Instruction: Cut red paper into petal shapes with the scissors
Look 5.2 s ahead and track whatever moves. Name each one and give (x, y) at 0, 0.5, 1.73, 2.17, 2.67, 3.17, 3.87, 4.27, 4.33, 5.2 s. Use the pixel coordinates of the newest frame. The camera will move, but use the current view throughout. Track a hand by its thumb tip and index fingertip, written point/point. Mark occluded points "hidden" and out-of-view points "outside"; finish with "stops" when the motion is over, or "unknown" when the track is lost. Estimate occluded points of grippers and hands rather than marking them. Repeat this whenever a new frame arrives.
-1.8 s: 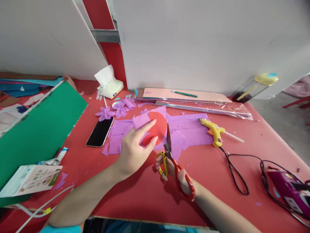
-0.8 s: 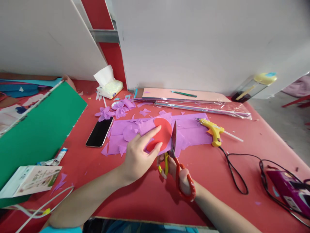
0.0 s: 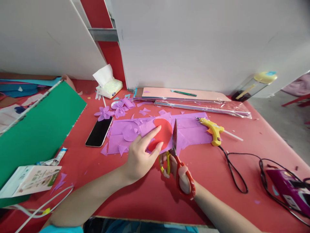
left hand: (159, 141)/(161, 128) (160, 141)/(161, 128) (161, 143)/(162, 129) (160, 143)/(161, 129) (160, 142)/(161, 129) (161, 143)/(162, 129) (162, 144)/(162, 130) (164, 146)/(163, 131) (164, 146)/(163, 131) (155, 136)/(156, 121)
right hand: (186, 168)/(163, 162) (183, 168)/(164, 164) (185, 171)/(162, 159) (186, 172)/(162, 157) (185, 170)/(163, 158) (186, 170)/(163, 160) (186, 171)/(166, 165) (186, 169)/(167, 167) (185, 169)/(167, 166) (178, 158)/(165, 160)

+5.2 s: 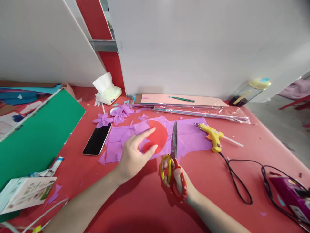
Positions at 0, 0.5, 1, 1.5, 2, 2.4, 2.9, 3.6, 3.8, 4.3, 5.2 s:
red petal template with purple paper backing: (155, 138) (152, 138) (158, 144) (160, 145) (161, 144) (160, 143) (160, 144) (158, 144) stops
left hand: (154, 144)/(154, 129) (147, 146)/(152, 130) (153, 152)/(159, 135) (156, 152)/(161, 135) (156, 152)/(161, 135) (155, 151)/(161, 135) (155, 151)/(160, 134) (153, 150)/(159, 134) stops
right hand: (178, 167)/(165, 169) (181, 181)/(159, 166) unknown

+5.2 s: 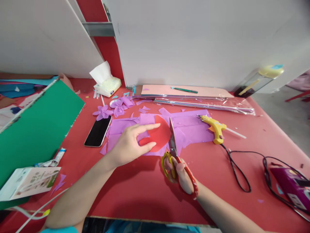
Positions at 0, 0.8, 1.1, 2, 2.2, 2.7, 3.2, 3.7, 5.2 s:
red petal template with purple paper backing: (157, 135) (155, 135) (153, 133) (150, 138) (151, 141) (154, 142) stops
left hand: (152, 141)/(159, 125) (150, 140)/(157, 124) (149, 139)/(155, 123) (144, 144)/(154, 125) (144, 147)/(158, 128) (150, 148)/(159, 129) stops
right hand: (183, 165)/(171, 171) (173, 162)/(171, 173) (173, 163)/(169, 172) unknown

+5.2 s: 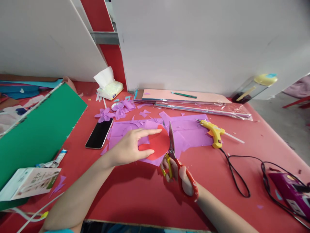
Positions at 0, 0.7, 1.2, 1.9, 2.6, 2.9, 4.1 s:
red petal template with purple paper backing: (157, 144) (157, 144) (157, 144) (156, 143) (149, 143) (150, 146) (153, 148)
right hand: (186, 167)/(168, 172) (183, 166)/(171, 173) (178, 163)/(171, 172) (174, 162)/(171, 173) (178, 166)/(160, 166) unknown

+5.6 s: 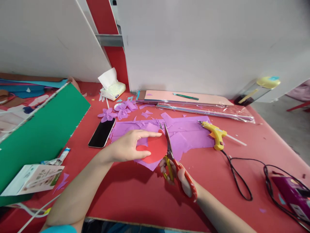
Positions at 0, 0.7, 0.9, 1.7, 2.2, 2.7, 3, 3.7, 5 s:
right hand: (183, 169)/(161, 167) (184, 169)/(161, 165) (182, 169)/(160, 165) (179, 166)/(165, 172) (183, 169)/(162, 169) (179, 167)/(162, 169) (179, 167)/(161, 169) (176, 166)/(162, 170) unknown

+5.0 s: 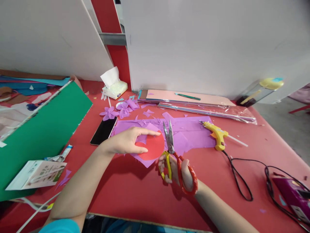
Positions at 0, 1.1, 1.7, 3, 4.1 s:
scissors with red and yellow handles: hidden (187, 151) (189, 152) (187, 151) (193, 152)
red petal template with purple paper backing: (152, 146) (160, 158) (161, 151) (161, 153) (165, 156)
left hand: (145, 149)/(160, 134) (152, 153)/(162, 143) (159, 143)/(155, 137) (154, 152)/(160, 149) (162, 161)/(169, 160)

